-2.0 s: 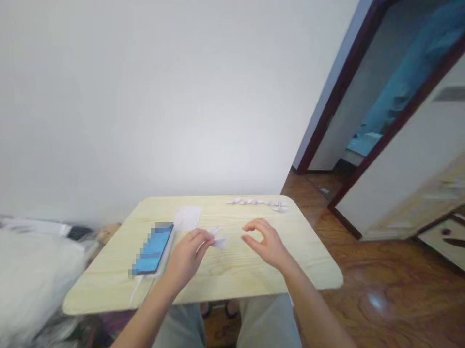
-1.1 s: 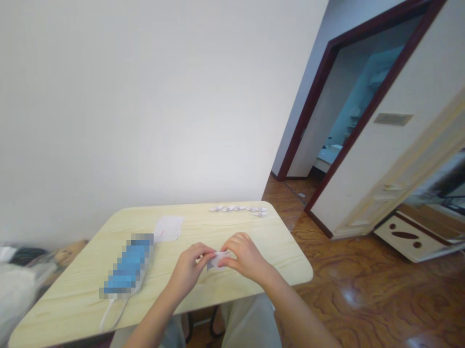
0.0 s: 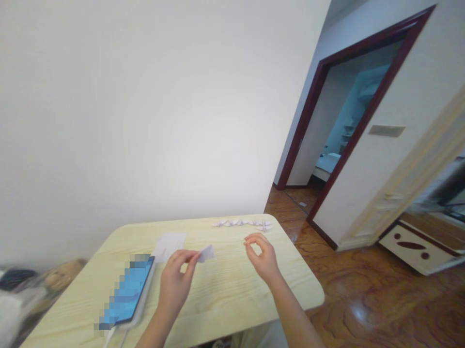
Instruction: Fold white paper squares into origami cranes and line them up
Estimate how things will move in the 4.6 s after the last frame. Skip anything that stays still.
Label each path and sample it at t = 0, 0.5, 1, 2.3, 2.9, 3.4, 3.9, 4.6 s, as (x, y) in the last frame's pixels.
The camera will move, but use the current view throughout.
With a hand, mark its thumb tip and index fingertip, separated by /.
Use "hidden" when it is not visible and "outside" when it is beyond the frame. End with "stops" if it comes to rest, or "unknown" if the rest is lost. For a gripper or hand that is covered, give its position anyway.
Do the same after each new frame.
partly folded white origami paper: (206, 253) (208, 255) (220, 253) (221, 269) stops
left hand: (201, 255)/(201, 256) (203, 250)/(204, 250) (215, 257)/(217, 251) (221, 257)/(223, 264) (222, 259)/(224, 266) (219, 258)/(219, 262) stops
right hand: (246, 245)/(243, 248) (214, 261)/(214, 263) (218, 252)/(217, 256) (225, 251)/(222, 252) (226, 252)/(224, 251) (227, 253)/(224, 252) (229, 246)/(225, 254) (222, 253)/(221, 257)

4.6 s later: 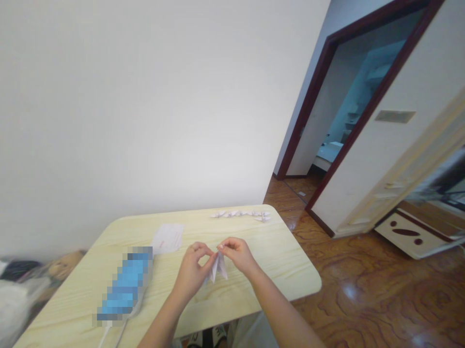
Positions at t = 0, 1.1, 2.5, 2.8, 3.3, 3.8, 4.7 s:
partly folded white origami paper: (218, 265) (213, 266) (211, 262) (212, 263) (211, 258) (211, 258) (206, 255)
left hand: (215, 254)/(215, 258) (209, 259)/(211, 259) (209, 256)/(211, 255) (212, 257)/(213, 256) (206, 256)/(207, 254) (208, 257)/(208, 255) (201, 246)/(202, 247)
right hand: (219, 246)/(218, 250) (215, 251)/(213, 252) (219, 254)/(216, 253) (221, 253)/(219, 255) (218, 251)/(219, 245) (218, 251)/(216, 250) (208, 262)/(208, 259)

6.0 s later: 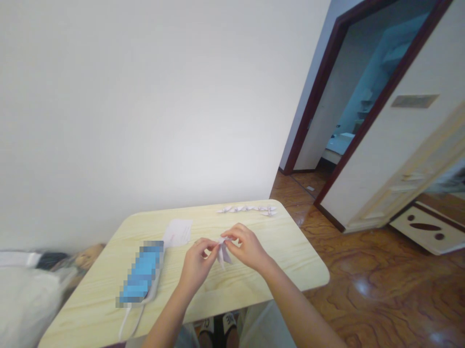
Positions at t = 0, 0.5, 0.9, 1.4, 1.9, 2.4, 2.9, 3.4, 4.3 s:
partly folded white origami paper: (223, 252) (221, 257) (226, 256) (218, 239) (218, 242) (219, 247) (218, 247) (216, 248) (215, 249)
left hand: (218, 247)/(219, 249) (218, 249)/(218, 252) (217, 257)/(226, 250) (214, 247)/(217, 239) (215, 250)/(216, 238) (216, 251)/(216, 250) (217, 251)/(217, 249) (213, 248)/(216, 248) (211, 251)/(210, 248)
right hand: (228, 243)/(223, 238) (225, 246)/(224, 246) (228, 236)/(227, 241) (222, 247)/(220, 245) (223, 243)/(221, 246) (222, 247)/(224, 247) (221, 249)/(223, 247) (222, 247)/(224, 248) (218, 250)/(216, 247)

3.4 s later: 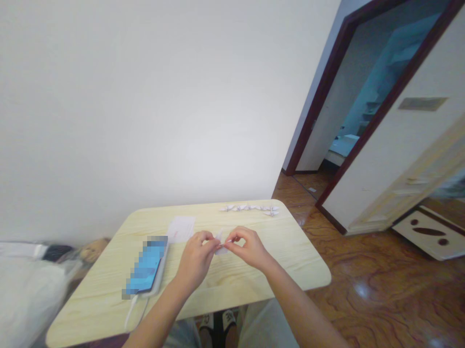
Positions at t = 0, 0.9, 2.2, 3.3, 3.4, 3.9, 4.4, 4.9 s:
partly folded white origami paper: (220, 245) (219, 246) (205, 238) (219, 241) (220, 240) (219, 241) (220, 243) (219, 247)
left hand: (217, 245)/(220, 245) (215, 247)/(214, 245) (196, 237)/(197, 240) (213, 242)/(214, 238) (214, 242)/(216, 239) (214, 244)/(214, 241) (217, 242)/(215, 237) (218, 238)/(218, 240)
right hand: (226, 244)/(227, 245) (222, 246)/(220, 243) (236, 234)/(234, 230) (223, 240)/(226, 236) (224, 240)/(226, 237) (223, 242)/(225, 238) (224, 242)/(223, 240) (223, 243)/(221, 242)

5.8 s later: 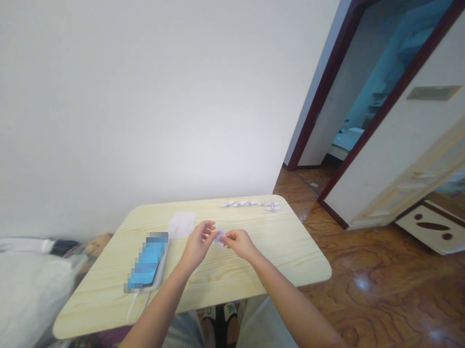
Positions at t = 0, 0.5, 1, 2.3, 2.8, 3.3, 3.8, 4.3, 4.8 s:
partly folded white origami paper: (220, 238) (221, 243) (222, 248) (222, 247) (225, 247) (224, 248) (224, 246) (226, 249) (222, 246)
left hand: (217, 232)/(215, 226) (217, 245)/(217, 248) (219, 254)/(223, 249) (216, 245)/(220, 240) (223, 251)/(224, 249) (220, 244)/(220, 247) (222, 242)/(223, 237) (221, 256)/(227, 241) (224, 264)/(221, 245)
right hand: (221, 239)/(221, 244) (226, 245)/(225, 241) (228, 251)/(222, 249) (226, 244)/(225, 236) (229, 250)/(226, 248) (229, 243)/(229, 244) (227, 241)/(229, 240) (228, 241)/(232, 236) (228, 244)/(232, 235)

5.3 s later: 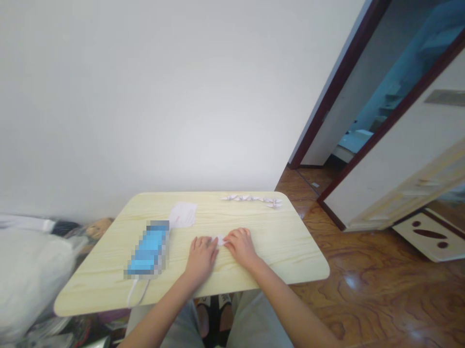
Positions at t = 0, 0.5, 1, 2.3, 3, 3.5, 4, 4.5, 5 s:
left hand: (217, 250)/(219, 240) (215, 246)/(216, 245) (217, 245)/(218, 243) (216, 243)/(216, 245) (217, 241)/(216, 243) (215, 240)/(212, 239) (213, 249)/(221, 243) stops
right hand: (226, 243)/(224, 241) (224, 243)/(224, 243) (223, 241)/(224, 242) (221, 244)/(221, 242) (221, 237)/(222, 239) (223, 239)/(225, 233) (223, 253)/(225, 250) (224, 245)/(222, 244) (222, 244)/(222, 245)

